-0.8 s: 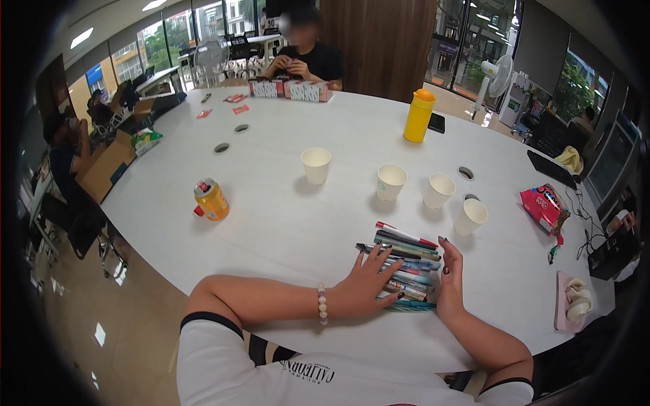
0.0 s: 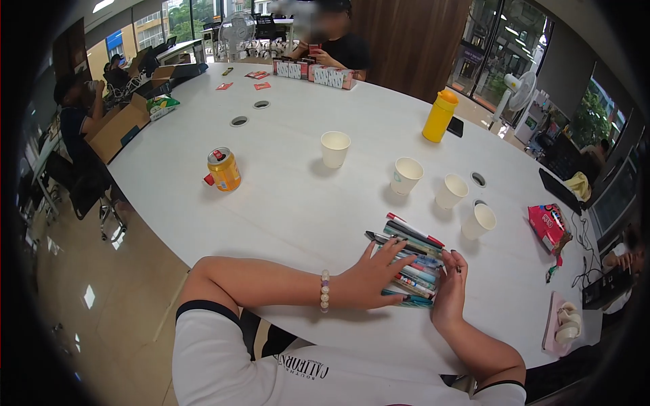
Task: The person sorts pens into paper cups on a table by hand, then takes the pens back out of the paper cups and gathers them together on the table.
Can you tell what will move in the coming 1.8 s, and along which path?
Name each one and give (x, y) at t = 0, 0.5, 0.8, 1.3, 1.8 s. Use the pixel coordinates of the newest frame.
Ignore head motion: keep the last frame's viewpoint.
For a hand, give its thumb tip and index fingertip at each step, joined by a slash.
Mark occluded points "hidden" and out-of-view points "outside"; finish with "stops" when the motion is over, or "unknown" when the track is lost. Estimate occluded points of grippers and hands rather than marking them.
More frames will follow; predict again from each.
left hand: (399, 299)/(413, 259) (393, 310)/(419, 284) (395, 303)/(417, 274) (395, 300)/(418, 268) (387, 243)/(388, 215)
right hand: (457, 269)/(453, 253) (463, 263)/(457, 245) (463, 252)/(462, 235) (452, 264)/(450, 244) (461, 262)/(456, 243)

